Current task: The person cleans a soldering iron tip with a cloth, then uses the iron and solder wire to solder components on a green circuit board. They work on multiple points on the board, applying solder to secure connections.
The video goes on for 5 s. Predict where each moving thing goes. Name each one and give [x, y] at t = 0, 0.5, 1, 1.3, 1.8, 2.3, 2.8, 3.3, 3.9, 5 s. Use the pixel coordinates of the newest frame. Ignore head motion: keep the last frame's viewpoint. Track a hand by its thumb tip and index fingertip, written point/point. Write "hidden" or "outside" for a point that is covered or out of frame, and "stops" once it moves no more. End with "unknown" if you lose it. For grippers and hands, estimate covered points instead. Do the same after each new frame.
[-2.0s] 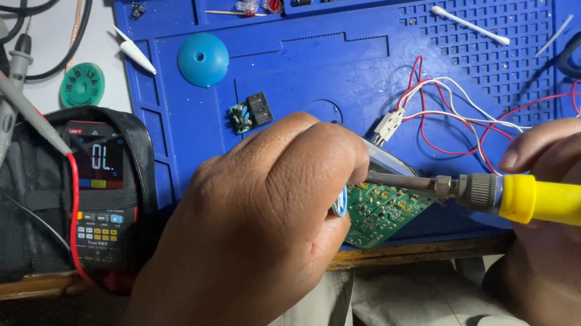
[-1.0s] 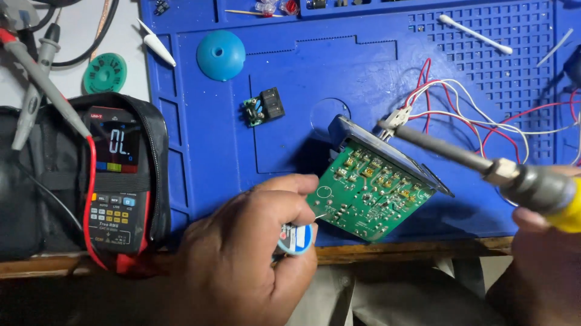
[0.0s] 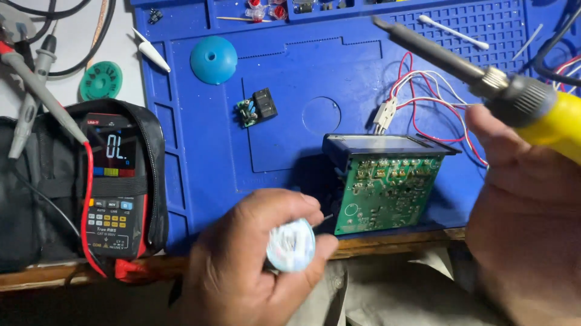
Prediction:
yellow-handled soldering iron: [517, 100] [550, 191] [536, 206] [518, 212] [529, 184] [561, 93] [573, 82] outside outside [552, 184]
blue solder wire spool: [290, 246] [307, 228] [305, 215] [302, 216] [299, 213] [369, 258] [356, 244] [455, 249] [458, 247] [441, 135]
green circuit board with black panel: [386, 188] [382, 190] [391, 171] [387, 162] [378, 151] [438, 159] [466, 161] [502, 160] [416, 192] [416, 192]
left hand: [325, 242]/[311, 204] [330, 247]/[334, 143] [364, 241]/[314, 139] [372, 242]/[300, 144] [379, 228]/[293, 157] [432, 277]/[365, 237] [424, 279]/[379, 228] [509, 275]/[494, 236] [491, 281]/[485, 220] [457, 138]/[477, 110]
right hand: outside/[545, 144] [556, 209]/[544, 197] outside/[577, 223] [489, 226]/[534, 227] [536, 189]/[526, 191] [509, 68]/outside outside outside/[556, 216] outside/[517, 194] outside

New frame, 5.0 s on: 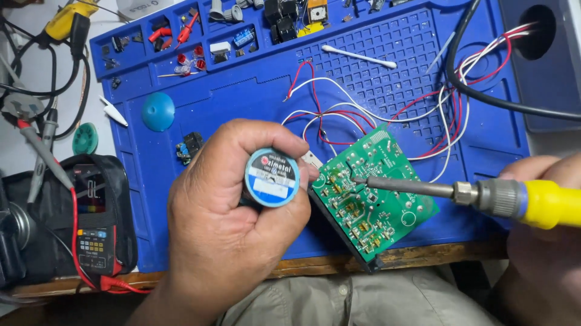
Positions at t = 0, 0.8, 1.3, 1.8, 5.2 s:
yellow-handled soldering iron: [504, 198] [464, 214] [448, 207] [432, 201] [425, 210]
blue solder wire spool: [271, 178] [199, 236] [206, 230] stops
left hand: [299, 177]/[296, 155] [229, 231]/[220, 215] [231, 230]/[222, 212] stops
right hand: [543, 194]/[544, 231] [509, 221]/[510, 206] unknown

